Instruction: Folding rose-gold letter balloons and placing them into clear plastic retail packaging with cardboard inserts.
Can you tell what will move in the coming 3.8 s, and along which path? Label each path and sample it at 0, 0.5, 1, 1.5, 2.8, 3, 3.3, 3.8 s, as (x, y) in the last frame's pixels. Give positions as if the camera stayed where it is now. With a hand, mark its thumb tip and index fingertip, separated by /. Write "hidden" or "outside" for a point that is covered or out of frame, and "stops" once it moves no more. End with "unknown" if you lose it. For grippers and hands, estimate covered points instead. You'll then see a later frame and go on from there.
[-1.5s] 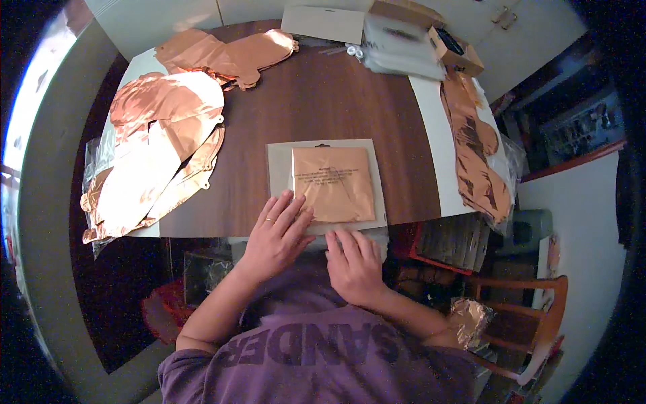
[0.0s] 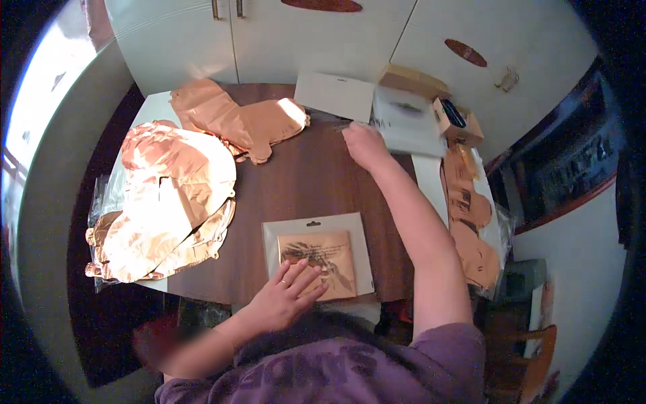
thin clear plastic straw: (344, 127) (337, 133) (356, 311) hidden hidden hidden hidden hidden
left hand: (306, 305)/(323, 283) (309, 307)/(322, 279) (318, 301)/(323, 285) (318, 303)/(325, 293) (335, 314)/(350, 296) (336, 316)/(350, 296) (330, 320)/(343, 311) (195, 331)/(194, 331)
right hand: (348, 138)/(347, 138) (341, 139)/(341, 136) (370, 323)/(376, 321) (358, 294)/(367, 281) (372, 304)/(377, 300) (366, 320)/(370, 317) (356, 323)/(366, 317) (358, 313)/(366, 308)

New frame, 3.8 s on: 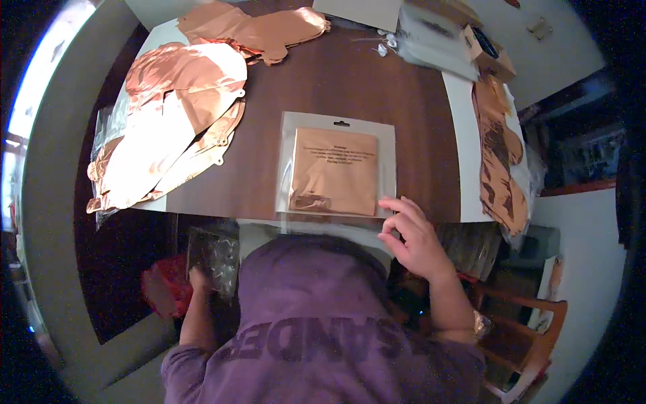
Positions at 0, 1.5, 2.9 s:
clear package with folded rose-gold balloon and cardboard insert: (336, 169) (339, 182) (428, 171)
left hand: (205, 263)/(204, 262) (291, 226)/(285, 221) (314, 225)/(326, 190)
right hand: (381, 237)/(390, 231) (378, 231)/(383, 225) (479, 199)/(477, 186)

